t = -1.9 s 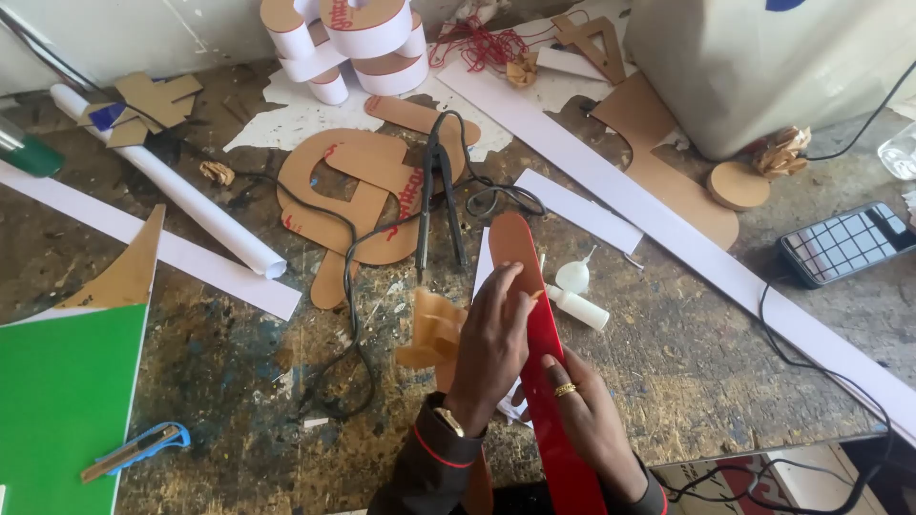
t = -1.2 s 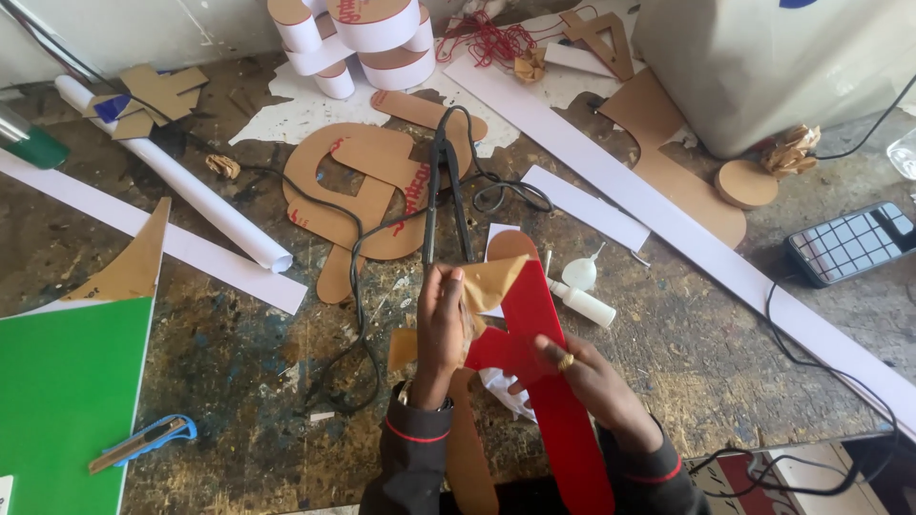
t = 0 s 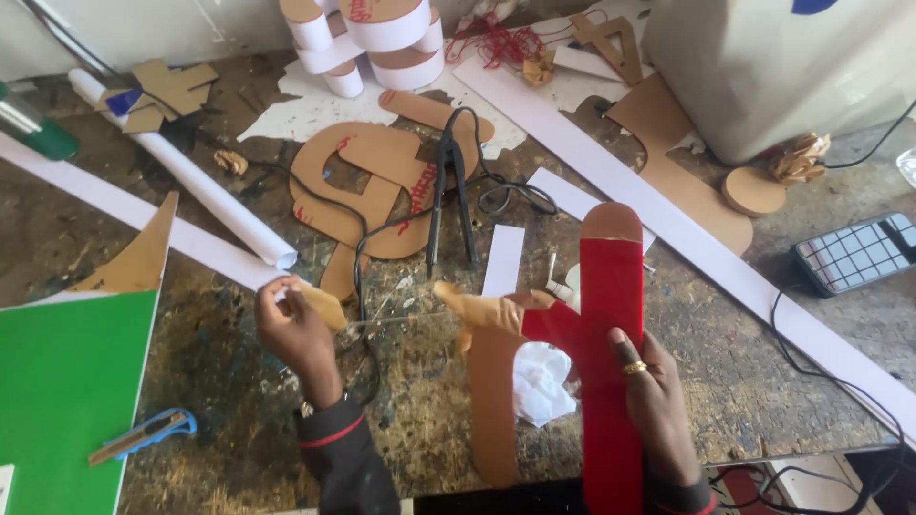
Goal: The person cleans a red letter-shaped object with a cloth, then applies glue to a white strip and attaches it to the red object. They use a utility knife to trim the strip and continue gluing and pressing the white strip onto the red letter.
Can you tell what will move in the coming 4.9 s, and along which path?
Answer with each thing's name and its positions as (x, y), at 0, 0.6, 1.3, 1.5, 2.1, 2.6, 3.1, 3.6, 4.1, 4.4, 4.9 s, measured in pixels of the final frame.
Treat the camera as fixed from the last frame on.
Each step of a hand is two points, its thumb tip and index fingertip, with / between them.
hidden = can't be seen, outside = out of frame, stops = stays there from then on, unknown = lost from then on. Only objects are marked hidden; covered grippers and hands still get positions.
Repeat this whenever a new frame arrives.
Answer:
red acrylic letter h: (594, 340) (550, 367) (548, 370) (545, 370) (541, 367) (546, 368) (614, 331) (578, 344) (576, 350) (581, 339) (582, 331)
crumpled brown backing paper: (479, 310) hidden hidden hidden hidden hidden (542, 280) (488, 307) (457, 308) (504, 292) (494, 263)
left hand: (288, 292)/(293, 283) (533, 276)/(533, 266) (515, 266)/(517, 257) (538, 271)/(539, 260) (495, 267)/(501, 256) (528, 254)/(519, 261) (354, 271)/(357, 268) (435, 304)/(446, 293) (540, 304)/(527, 312) (464, 297)/(480, 301) (451, 287)/(442, 272)
right hand: (617, 331)/(600, 333) (558, 354)/(541, 367) (551, 355)/(543, 378) (549, 357)/(550, 383) (546, 361)/(555, 391) (551, 356)/(547, 382) (648, 328)/(626, 329) (601, 335)/(573, 329) (597, 339)/(570, 330) (610, 328)/(582, 333) (614, 329)/(587, 327)

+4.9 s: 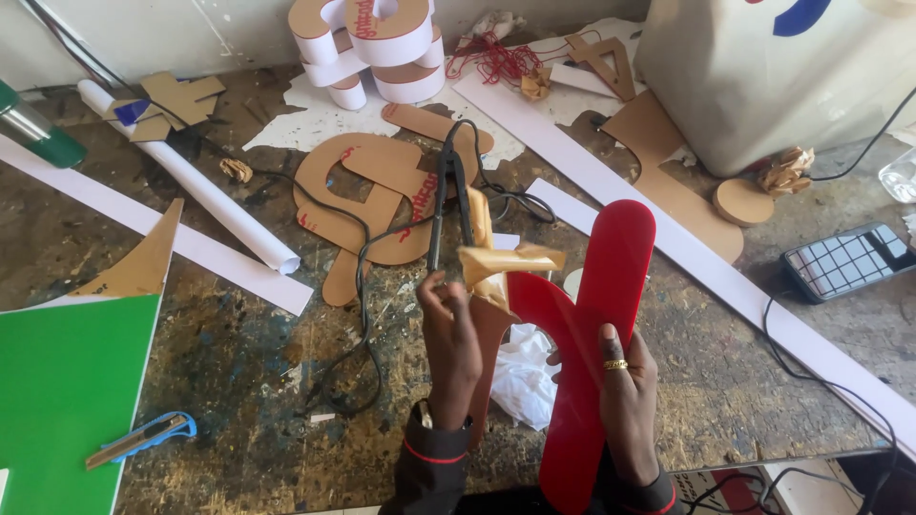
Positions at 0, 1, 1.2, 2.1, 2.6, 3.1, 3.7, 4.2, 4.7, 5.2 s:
red acrylic letter h: (580, 329) (576, 330) (581, 320) (714, 314) (590, 320) (586, 329) (603, 315) (632, 302) (664, 298) (681, 294)
crumpled brown backing paper: (494, 265) (487, 253) (466, 259) (279, 318) (328, 319) stops
left hand: (453, 286)/(443, 274) (474, 284)/(476, 267) (444, 284)/(451, 272) (282, 318)/(265, 320) (421, 297)/(418, 280) (509, 309)/(508, 298) (478, 320)/(492, 327) (484, 376)/(496, 368) (441, 423)/(446, 408) (424, 439)/(431, 424)
right hand: (610, 327)/(584, 327) (588, 325)/(543, 339) (597, 322)/(571, 341) (738, 320)/(718, 284) (609, 325)/(579, 312) (596, 329)/(574, 352) (619, 314)/(583, 320) (656, 304)/(622, 317) (691, 301)/(658, 292) (708, 299)/(694, 281)

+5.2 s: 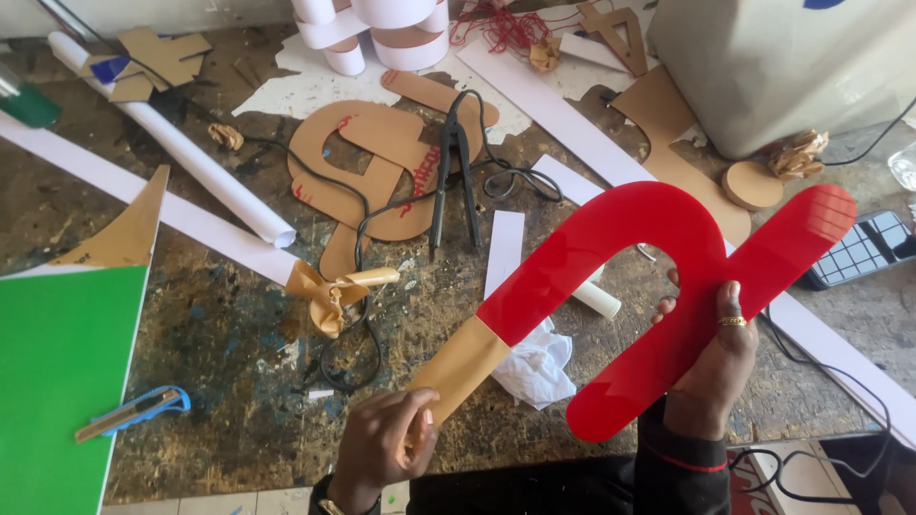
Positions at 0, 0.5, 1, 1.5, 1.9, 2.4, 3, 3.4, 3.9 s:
red acrylic letter h: (698, 275) (801, 285) (643, 296) (604, 298) (609, 298) (597, 293) (617, 306) (612, 314) (514, 402)
crumpled brown backing paper: (329, 296) (329, 296) (341, 282) (336, 341) (337, 352) (331, 367) (177, 273) (42, 191) (42, 191)
left hand: (429, 416)/(436, 401) (361, 388)/(352, 379) (345, 279)/(322, 282) (335, 334)/(340, 325) (321, 339)/(331, 329) (357, 347)/(363, 326) (286, 222)/(301, 229) (382, 311)/(342, 280) (328, 273)/(333, 248)
right hand: (729, 281)/(712, 262) (829, 309)/(794, 270) (669, 303)/(633, 290) (630, 305)/(597, 299) (637, 306)/(609, 296) (622, 308)/(605, 284) (639, 312)/(614, 290) (654, 317)/(609, 300) (541, 418)/(512, 399)

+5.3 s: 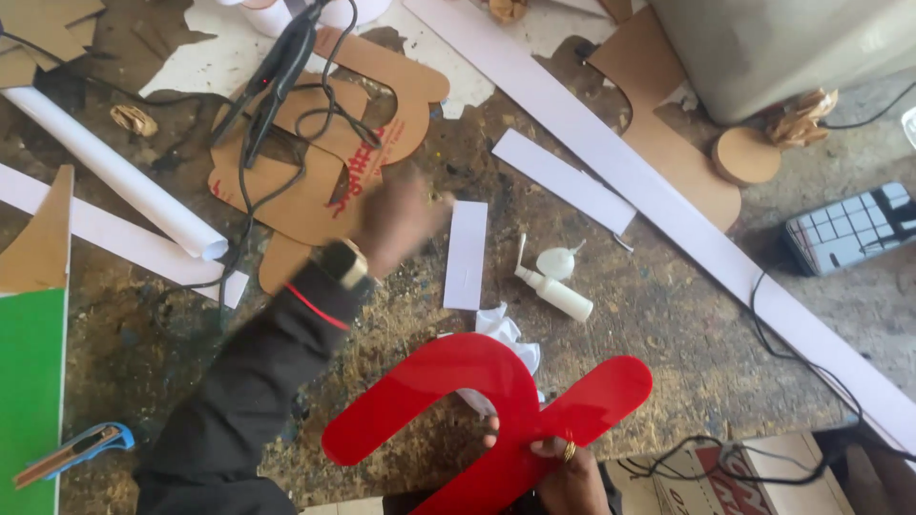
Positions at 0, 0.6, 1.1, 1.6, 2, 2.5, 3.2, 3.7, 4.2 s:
red acrylic letter h: (515, 408) (525, 410) (557, 420) (673, 401) (675, 402) (610, 413) (407, 317) (434, 333) (466, 384)
crumpled white cloth: (504, 340) (504, 340) (504, 340) (504, 340) (469, 280) (660, 84) stops
short white strip offcut: (465, 255) (542, 163) (618, 49) (642, 21) stops
medium white strip offcut: (564, 182) (582, 189) (653, 106) (697, 82) (697, 82) hidden hidden hidden hidden
white glue bottle with angled nozzle: (560, 295) (560, 295) (560, 295) (560, 295) (560, 295) (560, 295) (560, 295) (534, 292) (513, 279)
left hand: (450, 199)/(419, 189) (518, 175)/(557, 152) (532, 72)/outside (492, 313)/(476, 262) (476, 277)/(476, 252) (601, 192)/(568, 145) (370, 405)/(338, 393) (361, 406)/(310, 355) (383, 430)/(346, 360)
right hand: (537, 449)/(522, 423) (545, 453)/(514, 420) (577, 457)/(541, 425) (684, 447)/(675, 429) (687, 446)/(683, 449) (631, 452)/(600, 416) (564, 336)/(595, 307) (529, 313)/(549, 291) (583, 328)/(554, 332)

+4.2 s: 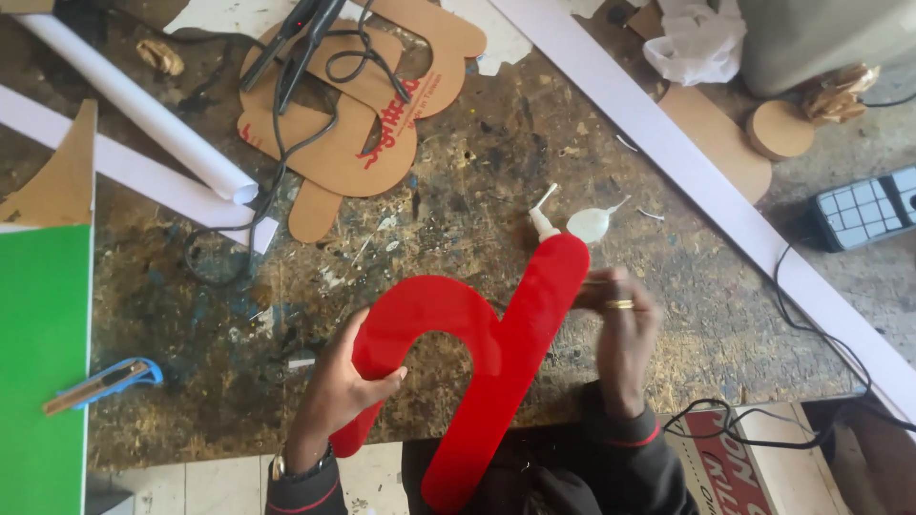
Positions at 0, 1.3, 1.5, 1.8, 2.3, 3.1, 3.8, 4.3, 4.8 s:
red acrylic letter h: (487, 332) (462, 268) (400, 232) (360, 256) (404, 225) (460, 239) (459, 225) (464, 227) (473, 226)
long white strip: (697, 183) (697, 183) (697, 183) (697, 183) (697, 183) (697, 183) (720, 129) (810, 197) (754, 240)
white glue bottle with angled nozzle: (545, 226) (584, 250) stops
left hand: (406, 370)/(370, 304) (399, 329)/(363, 311) (381, 342)/(358, 316) (448, 348)/(418, 317) (342, 330)/(363, 303) (391, 302)/(362, 287) (389, 305)/(369, 284) (420, 304)/(387, 276) (535, 314)/(511, 246)
right hand: (612, 275)/(581, 281) (587, 278)/(605, 258) (593, 278)/(610, 257) (618, 293)/(613, 286) (569, 321)/(559, 314) (708, 229)/(740, 197) (738, 180)/(760, 172) (755, 105)/(773, 99) (665, 215)/(688, 223)

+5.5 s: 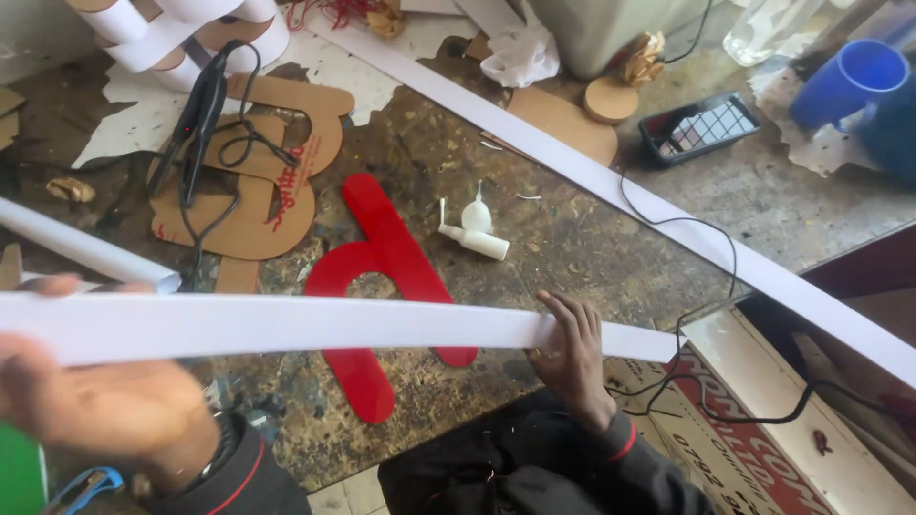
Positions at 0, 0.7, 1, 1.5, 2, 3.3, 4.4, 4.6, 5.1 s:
crumpled white cloth: (521, 54) (521, 54) (521, 54) (521, 54) (552, 35) (337, 342) (352, 328) (331, 357) (371, 319)
long white strip: (286, 323) (162, 381) (176, 401) (200, 367) (167, 361) (81, 285) (45, 273) (84, 308) (154, 278)
left hand: (21, 339)/(18, 296) outside outside (107, 351)/(83, 334) (120, 390)/(155, 317) (134, 326)/(186, 290) (228, 334)/(276, 289) (277, 330)/(274, 300) (422, 384)/(432, 335)
right hand: (539, 347)/(543, 295) (531, 420)/(530, 407) (527, 381)/(525, 351) (553, 90)/(568, 74) (574, 51)/(579, 22) (387, 424)/(352, 333) (370, 406)/(381, 312) (333, 380)/(329, 299) (408, 371)/(396, 324)

